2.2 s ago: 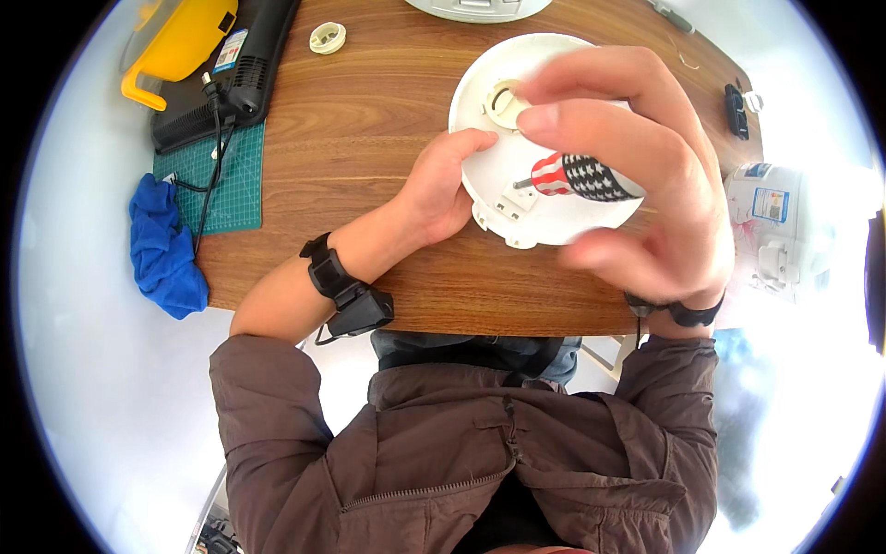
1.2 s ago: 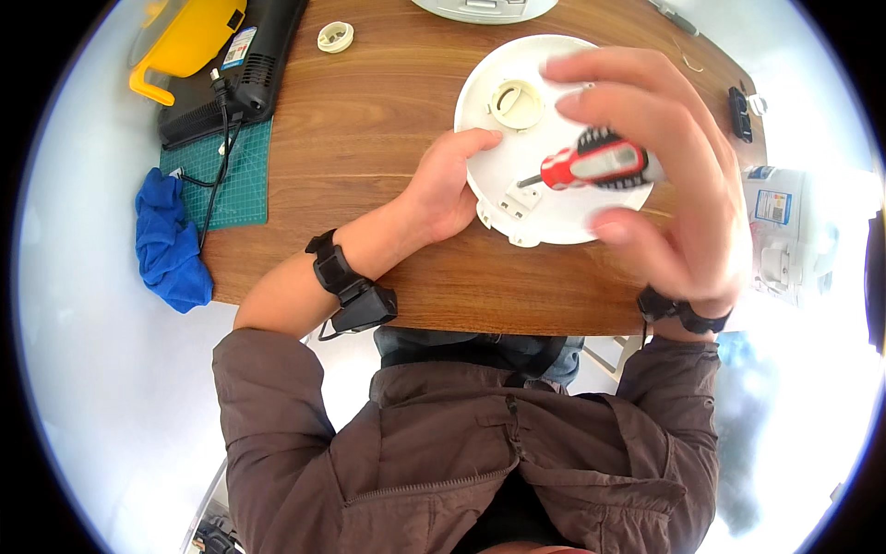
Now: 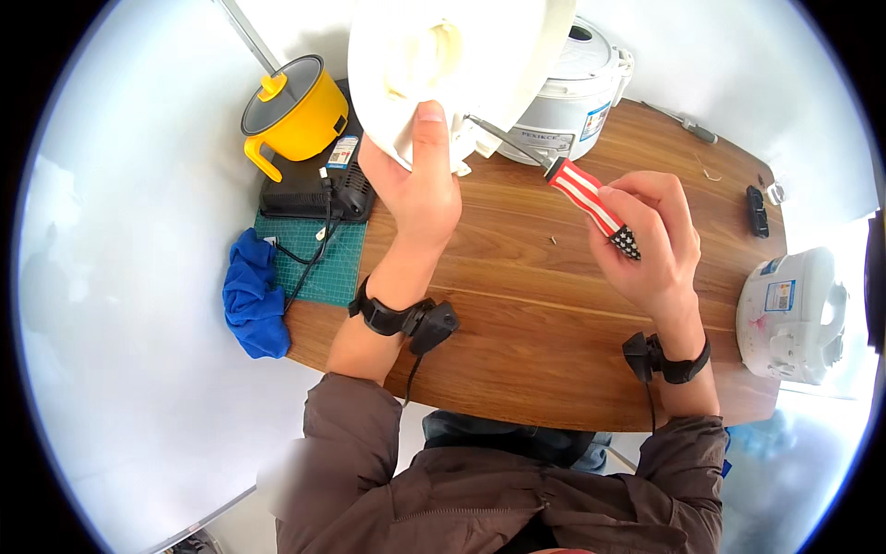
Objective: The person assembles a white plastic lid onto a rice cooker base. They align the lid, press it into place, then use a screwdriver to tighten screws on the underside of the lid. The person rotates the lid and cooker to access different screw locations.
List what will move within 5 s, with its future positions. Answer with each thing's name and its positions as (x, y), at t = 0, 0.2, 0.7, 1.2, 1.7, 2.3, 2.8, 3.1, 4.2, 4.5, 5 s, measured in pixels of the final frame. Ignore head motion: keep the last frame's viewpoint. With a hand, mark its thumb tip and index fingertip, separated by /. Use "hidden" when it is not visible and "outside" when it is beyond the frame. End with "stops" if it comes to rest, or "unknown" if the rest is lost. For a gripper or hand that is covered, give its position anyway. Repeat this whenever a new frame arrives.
white plastic rice cooker lid: (457, 58) (453, 61) (457, 70) (428, 69) (402, 76) (472, 104) (647, 151) (608, 195) (648, 269) (662, 305) (628, 275)
stars-and-stripes screwdriver: (570, 181) (567, 178) (560, 194) (564, 185) (566, 180) (669, 169) (729, 155) (706, 160) (712, 116) (714, 147) (691, 159)
left hand: (423, 102)/(419, 76) (422, 105)/(411, 73) (432, 119)/(421, 86) (420, 115)/(403, 84) (423, 121)/(369, 72) (415, 106)/(415, 62) (490, 156)/(594, 131) (575, 201)/(595, 181) (619, 221)/(616, 218) (643, 296)/(639, 253) (633, 339)/(625, 163)
right hand: (597, 211)/(605, 194) (590, 205)/(597, 178) (577, 207)/(589, 206) (592, 226)/(603, 187) (605, 212)/(593, 187) (638, 179)/(632, 174) (697, 160)/(685, 144) (672, 174)/(664, 155) (661, 197)/(647, 184) (674, 180)/(651, 173) (649, 175)/(643, 171)

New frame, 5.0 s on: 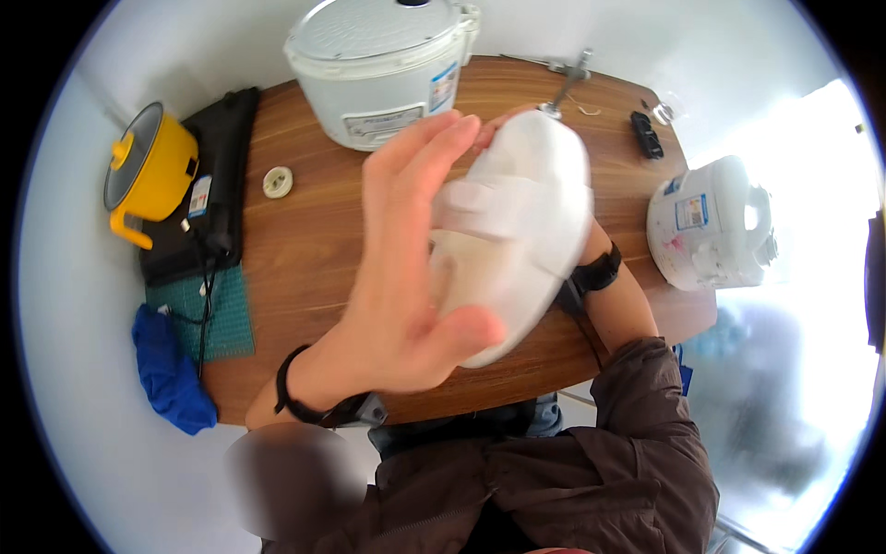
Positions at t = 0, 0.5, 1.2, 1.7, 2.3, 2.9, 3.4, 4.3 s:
white plastic rice cooker lid: (512, 238) (393, 170) (148, 131) (230, 104) (453, 182) (484, 212) stops
stars-and-stripes screwdriver: (556, 100) (533, 113) (437, 208) (462, 176) (652, 192) (541, 154) (528, 148) (530, 147)
small metal screw: hidden hidden hidden hidden (546, 194) (465, 158) stops
left hand: (525, 320)/(464, 126) (301, 157)/(294, 106) (105, 185)/(80, 167) (157, 149)/(132, 122) (373, 172)/(380, 113) (427, 195)/(446, 138) (431, 195)/(451, 143) (441, 194)/(453, 137)
right hand: (512, 128)/(504, 125) (499, 117)/(500, 101) (434, 215)/(442, 206) (454, 188)/(464, 188) (561, 185)/(558, 157) (480, 160)/(477, 154) (473, 163)/(476, 156) (470, 164)/(480, 154)

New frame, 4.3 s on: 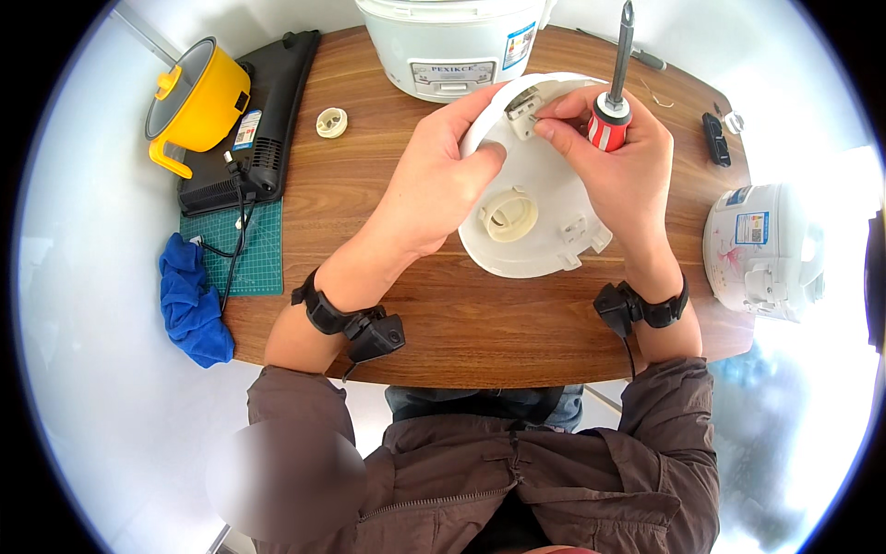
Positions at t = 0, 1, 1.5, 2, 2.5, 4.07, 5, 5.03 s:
white plastic rice cooker lid: (547, 177) (545, 165) (548, 163) (547, 162) (532, 134) (451, 53) (479, 90) (479, 92)
stars-and-stripes screwdriver: (609, 119) (606, 130) (604, 129) (595, 128) (643, 111) (580, 107) (583, 124) (582, 127)
small metal screw: (533, 119) (526, 126) (528, 131) (512, 114) (495, 97) (407, 49) (431, 59) (431, 60)
left hand: (508, 151)/(527, 95) (499, 143)/(518, 82) (508, 139)/(522, 80) (504, 135)/(518, 81) (480, 107)/(483, 60) (398, 70)/(386, 6) (415, 83)/(408, 29) (414, 83)/(408, 29)
right hand: (544, 125)/(556, 116) (539, 132)/(551, 121) (537, 138)/(557, 129) (533, 135)/(551, 130) (594, 126)/(603, 93) (603, 159)/(642, 112) (612, 234)/(696, 125) (607, 236)/(693, 127)

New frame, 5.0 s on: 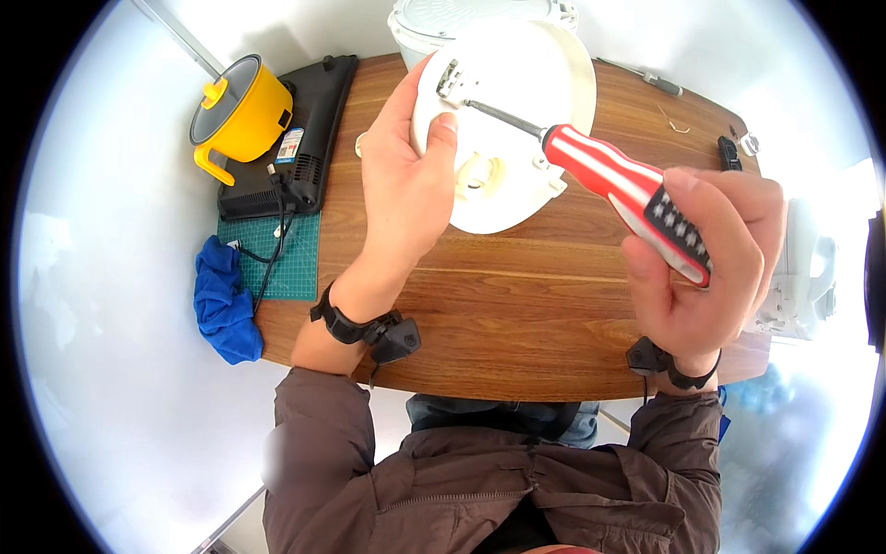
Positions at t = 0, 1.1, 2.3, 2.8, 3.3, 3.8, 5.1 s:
white plastic rice cooker lid: (505, 125) (430, 91) (402, 76) (412, 84) (414, 78) (390, 64) (609, 161)
stars-and-stripes screwdriver: (584, 158) (564, 181) (511, 186) (522, 181) (524, 194) (747, 135) hidden
small metal screw: (464, 102) (396, 102) hidden hidden hidden (295, 67) (560, 48)
left hand: (449, 115)/(443, 65) (370, 141)/(364, 48) (353, 127)/(355, 32) (357, 130)/(363, 39) (353, 140)/(362, 28) (279, 88)/(263, 49) (462, 91)/(478, 68)
right hand: (608, 249)/(677, 153) (593, 234)/(631, 177) (546, 203)/(535, 190) (550, 225)/(551, 185) (576, 197)/(522, 181) (722, 168)/(687, 111) (608, 165)/(618, 125)

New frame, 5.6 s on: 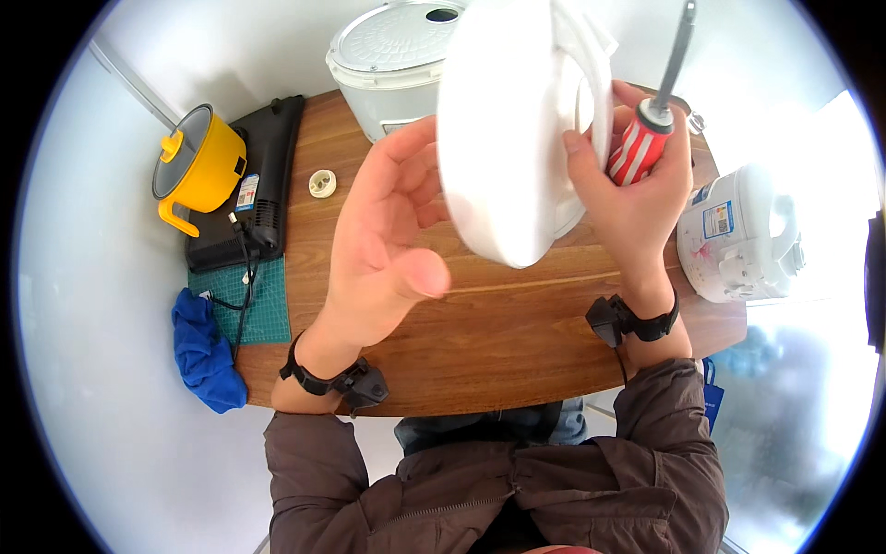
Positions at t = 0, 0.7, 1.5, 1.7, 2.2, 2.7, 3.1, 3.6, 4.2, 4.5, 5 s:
white plastic rice cooker lid: (519, 122) (490, 134) (600, 112) (611, 105) (626, 105) (552, 68) (576, 49) (616, 6) (596, 74) (529, 106) (492, 140)
stars-and-stripes screwdriver: (645, 136) (610, 128) hidden hidden hidden hidden hidden hidden hidden hidden hidden
white rice cooker base: (395, 72) (395, 72) (395, 72) (395, 72) (414, 47) (440, 47) (476, 71) (472, 118) (449, 163) (441, 198) (458, 230)
left hand: (447, 273)/(444, 116) (491, 219)/(468, 147) (427, 146)/(436, 131) (411, 124)/(411, 96) (447, 94)/(438, 57) (451, 104)/(444, 70) (475, 173)/(470, 129) (525, 243)/(518, 185) (372, 94)/(389, 70) (382, 99)/(406, 79) (381, 100)/(411, 79)
right hand: (567, 137)/(611, 95) (538, 149)/(572, 100) (587, 130)/(595, 91) (587, 120)/(600, 81) (610, 151)/(625, 118) (635, 182)/(651, 152) (656, 188)/(670, 162) (690, 85)/(696, 65) (569, 17)/outside (553, 45)/(547, 18) (515, 77)/(497, 41)

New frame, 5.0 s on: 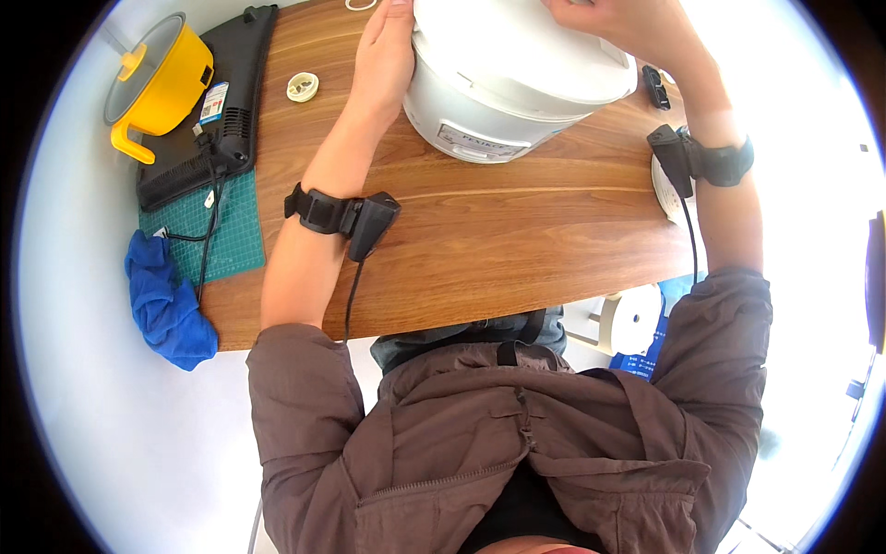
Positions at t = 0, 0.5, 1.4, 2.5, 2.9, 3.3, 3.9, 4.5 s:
stars-and-stripes screwdriver: hidden outside outside outside outside outside outside (631, 102)
white rice cooker base: (496, 118) (491, 114) (495, 114) (471, 101) (479, 106) (484, 113) (488, 121) (496, 141)
right hand: outside (556, 0)/outside (560, 5)/outside (555, 7)/outside (534, 0)/outside (548, 2)/outside outside (619, 87)/(599, 78)

